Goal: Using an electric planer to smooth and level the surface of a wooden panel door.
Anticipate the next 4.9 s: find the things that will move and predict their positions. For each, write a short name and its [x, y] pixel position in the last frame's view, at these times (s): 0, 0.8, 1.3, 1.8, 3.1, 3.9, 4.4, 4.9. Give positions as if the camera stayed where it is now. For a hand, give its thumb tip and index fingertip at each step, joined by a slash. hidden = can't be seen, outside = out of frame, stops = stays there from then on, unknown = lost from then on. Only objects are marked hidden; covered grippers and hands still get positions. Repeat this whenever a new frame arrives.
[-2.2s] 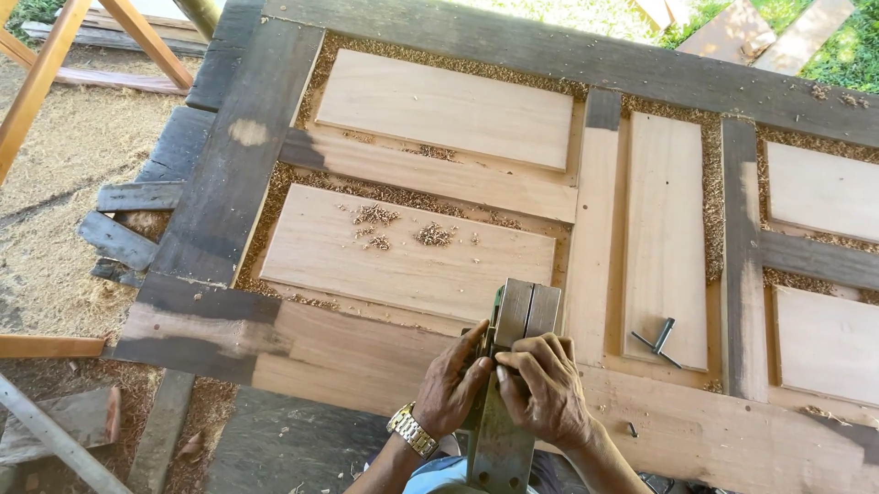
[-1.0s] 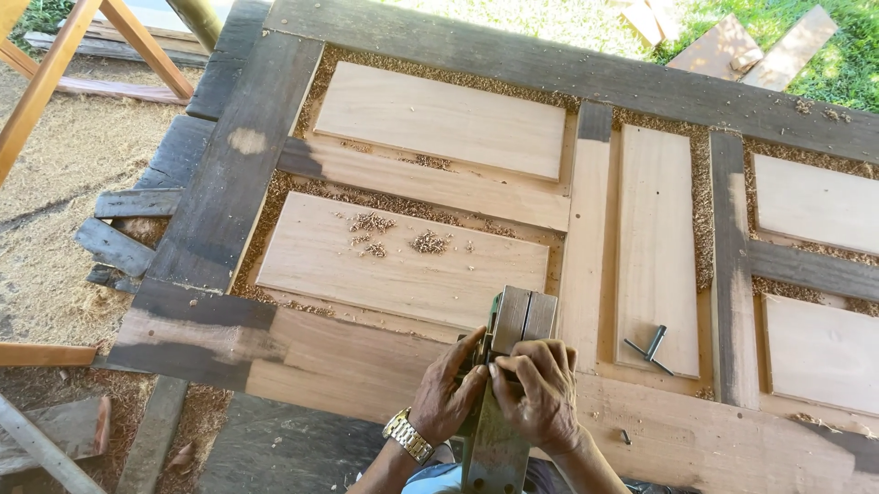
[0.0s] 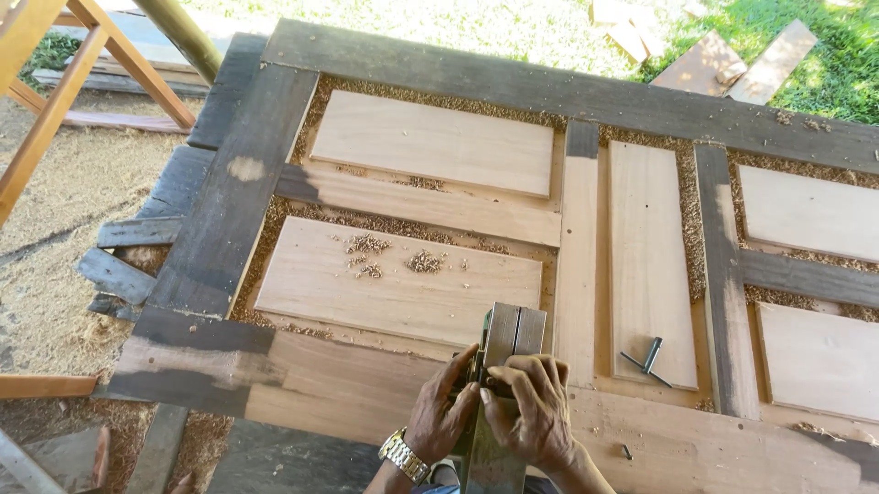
right hand: [482, 385]/[498, 384] [489, 378]/[506, 376] [495, 379]/[506, 376] [494, 381]/[505, 378] [493, 382]/[496, 375] [492, 382]/[493, 371] [501, 382]/[499, 370] [640, 452]/[643, 443]

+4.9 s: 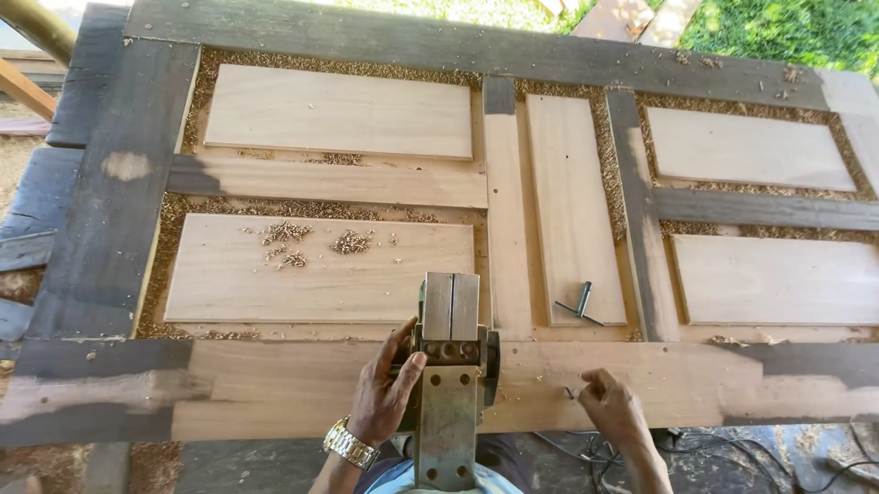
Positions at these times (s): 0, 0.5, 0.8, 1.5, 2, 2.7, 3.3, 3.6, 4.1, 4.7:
teal electric planer: [449, 380] [450, 377] [442, 379] [443, 377] [452, 374] [462, 376] [466, 364] [469, 365] [468, 364] [456, 352]
small dark bolt: [569, 392] [499, 352] hidden hidden hidden hidden hidden hidden hidden hidden
left hand: [420, 356]/[413, 319] [423, 356]/[414, 316] [415, 353]/[409, 316] [416, 346]/[415, 314] [427, 357]/[417, 319] [468, 354]/[443, 314] [485, 350]/[454, 310] [490, 347]/[458, 309] [487, 344]/[458, 308] [483, 344]/[453, 306]
right hand: [585, 387]/[588, 378] [514, 356]/[510, 343] [464, 355]/[466, 342] [465, 365]/[459, 350] [456, 360]/[464, 352] [482, 353]/[491, 353] [489, 347]/[491, 344] [486, 345]/[486, 348] [484, 346]/[487, 344] [478, 345]/[477, 345]

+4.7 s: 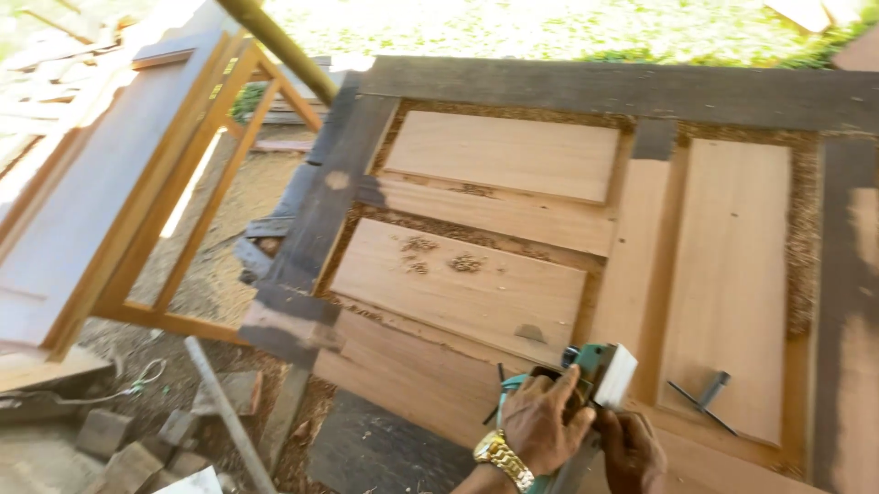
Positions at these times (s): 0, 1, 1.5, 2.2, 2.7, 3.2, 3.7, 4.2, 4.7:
teal electric planer: [570, 414] [571, 408] [574, 395] [569, 412] [571, 417] [578, 421] stops

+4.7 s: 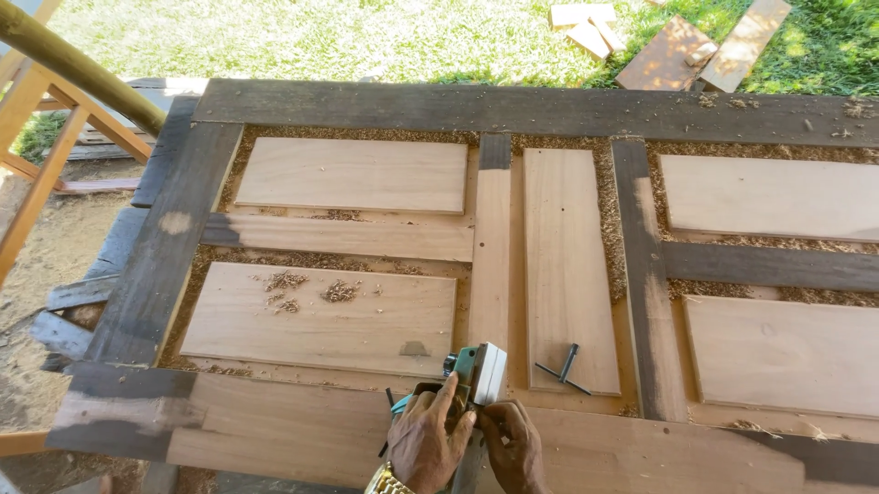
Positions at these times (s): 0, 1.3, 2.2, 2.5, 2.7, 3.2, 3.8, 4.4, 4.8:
teal electric planer: [464, 416] [461, 437] [461, 437] [462, 438] [459, 435] [460, 428] [464, 435] stops
T-handle socket wrench: [566, 368] [558, 394] [508, 428] [508, 427] [506, 428] [503, 431] [514, 438] [498, 432] [506, 419]
right hand: [483, 414]/[485, 413] [547, 388]/[554, 398] [499, 432]/[499, 422] [503, 435]/[496, 424] [501, 435]/[493, 421] [488, 424]/[496, 428] [493, 431]/[498, 425] [484, 432]/[477, 420] [498, 428]/[497, 421]

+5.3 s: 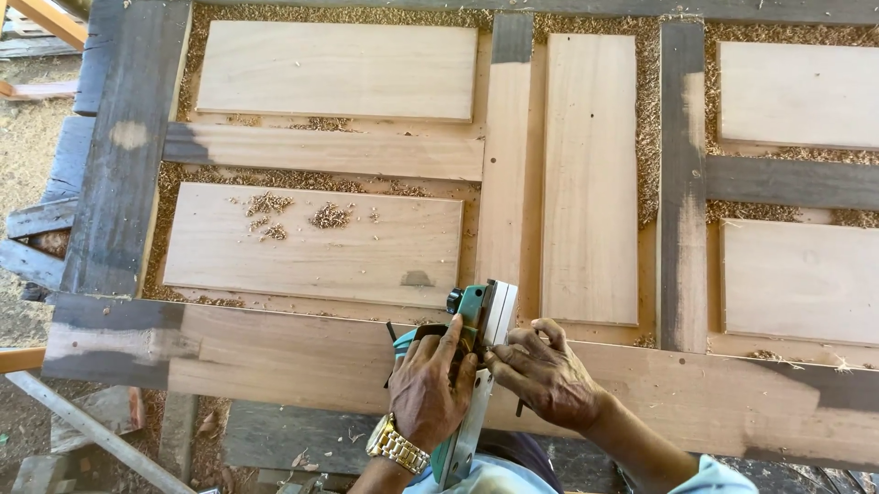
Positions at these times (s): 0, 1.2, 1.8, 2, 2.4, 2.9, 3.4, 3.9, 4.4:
right hand: [496, 369]/[487, 362] [491, 369]/[489, 375] [488, 377]/[484, 362] [489, 371]/[486, 371] [496, 379]/[499, 367] [490, 380]/[482, 368] [501, 368]/[505, 368] [493, 378]/[487, 364] [487, 380]/[489, 374]

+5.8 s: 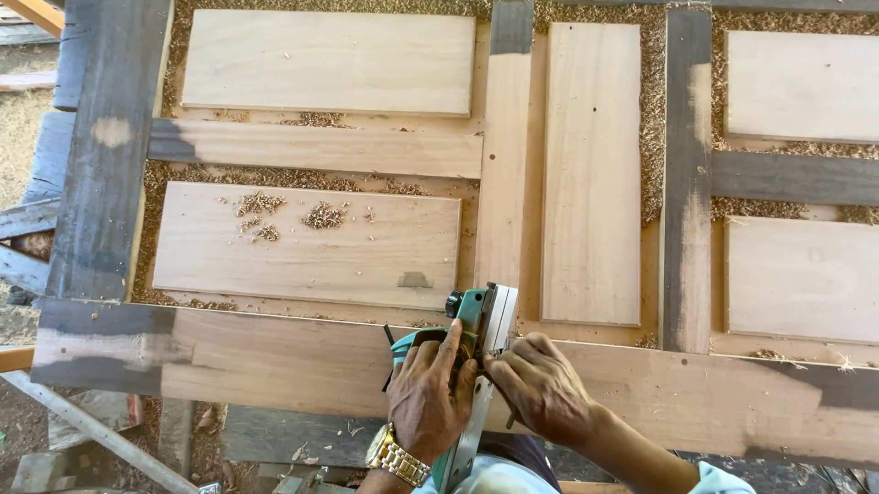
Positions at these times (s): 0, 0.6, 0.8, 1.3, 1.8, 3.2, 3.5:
T-handle socket wrench: [511, 379] [505, 377] [520, 376] [520, 379] [522, 360] [512, 380] [518, 385]
right hand: [490, 374]/[489, 366] [480, 369]/[493, 370] [502, 371]/[513, 374] [500, 375]/[494, 363] [501, 366]/[495, 367] [489, 368]/[499, 365] [506, 377]/[515, 374]

